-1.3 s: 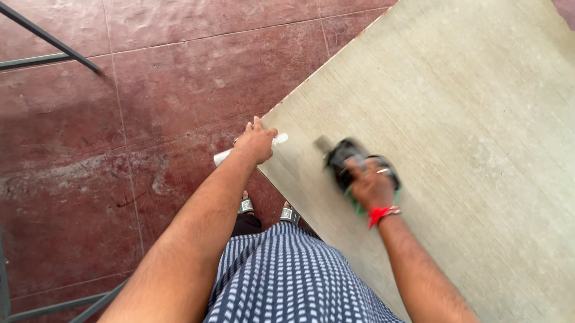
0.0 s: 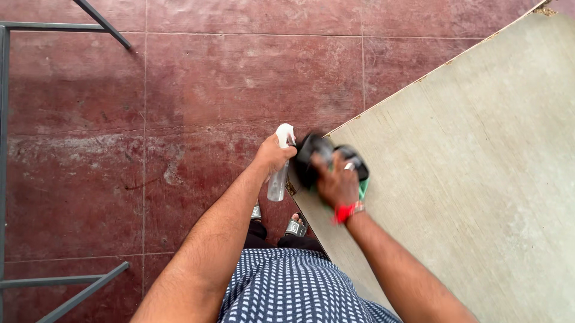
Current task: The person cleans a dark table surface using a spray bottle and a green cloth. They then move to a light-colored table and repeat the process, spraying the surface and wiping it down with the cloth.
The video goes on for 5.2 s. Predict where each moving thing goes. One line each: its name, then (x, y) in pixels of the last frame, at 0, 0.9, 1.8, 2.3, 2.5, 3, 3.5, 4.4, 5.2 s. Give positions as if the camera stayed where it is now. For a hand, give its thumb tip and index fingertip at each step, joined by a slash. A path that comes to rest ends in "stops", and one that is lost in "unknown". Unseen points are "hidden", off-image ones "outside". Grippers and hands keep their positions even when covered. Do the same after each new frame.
clear spray bottle with white nozzle: (280, 164) (272, 161) (271, 160) (322, 184) (328, 195) (325, 196) (300, 186) (301, 186) (287, 176)
green and black cleaning cloth: (329, 165) (397, 233) (408, 254) (410, 269) (407, 270) (401, 275) (372, 240) (375, 224) (383, 191)
left hand: (294, 151)/(293, 144) (286, 156)/(285, 134) (287, 161)/(292, 147) (333, 196)/(348, 187) (338, 209)/(349, 204) (338, 206)/(343, 201) (313, 199)/(326, 181) (313, 198)/(326, 182) (306, 183)/(315, 163)
right hand: (322, 177)/(315, 157) (383, 239)/(392, 220) (395, 252)/(414, 239) (400, 269)/(425, 257) (396, 269)/(421, 260) (389, 274)/(412, 262) (356, 242)/(371, 224) (361, 230)/(365, 208) (380, 199)/(370, 176)

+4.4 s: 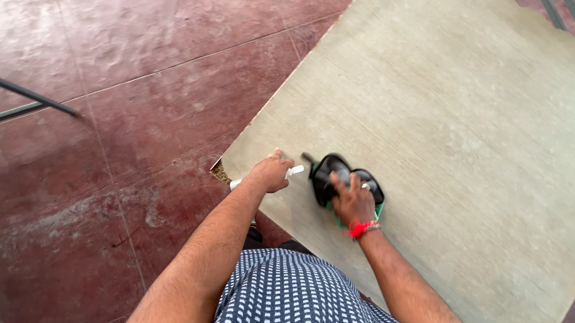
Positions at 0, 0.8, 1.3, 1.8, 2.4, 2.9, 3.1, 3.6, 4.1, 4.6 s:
clear spray bottle with white nozzle: (268, 177) (251, 171) (255, 171) (259, 166) (261, 157) (257, 158) (255, 156) (290, 143) (295, 138) (294, 161)
green and black cleaning cloth: (345, 187) (345, 155) (307, 185) (309, 182) (312, 174) (335, 127) (373, 146) (387, 181) (384, 188) (378, 158)
left hand: (282, 183)/(291, 165) (270, 172)/(273, 151) (270, 167)/(270, 149) (272, 162)/(272, 143) (272, 158)/(270, 137) (266, 160)/(269, 138) (264, 157)/(266, 136) (303, 142)/(312, 139) (311, 135)/(317, 129) (306, 161)/(319, 152)
right hand: (336, 197)/(330, 176) (346, 164)/(328, 146) (309, 193)/(290, 183) (313, 191)/(295, 178) (310, 183)/(295, 165) (329, 135)/(330, 113) (364, 151)/(373, 131) (377, 185)/(391, 166) (371, 192)/(384, 172) (366, 160)/(371, 146)

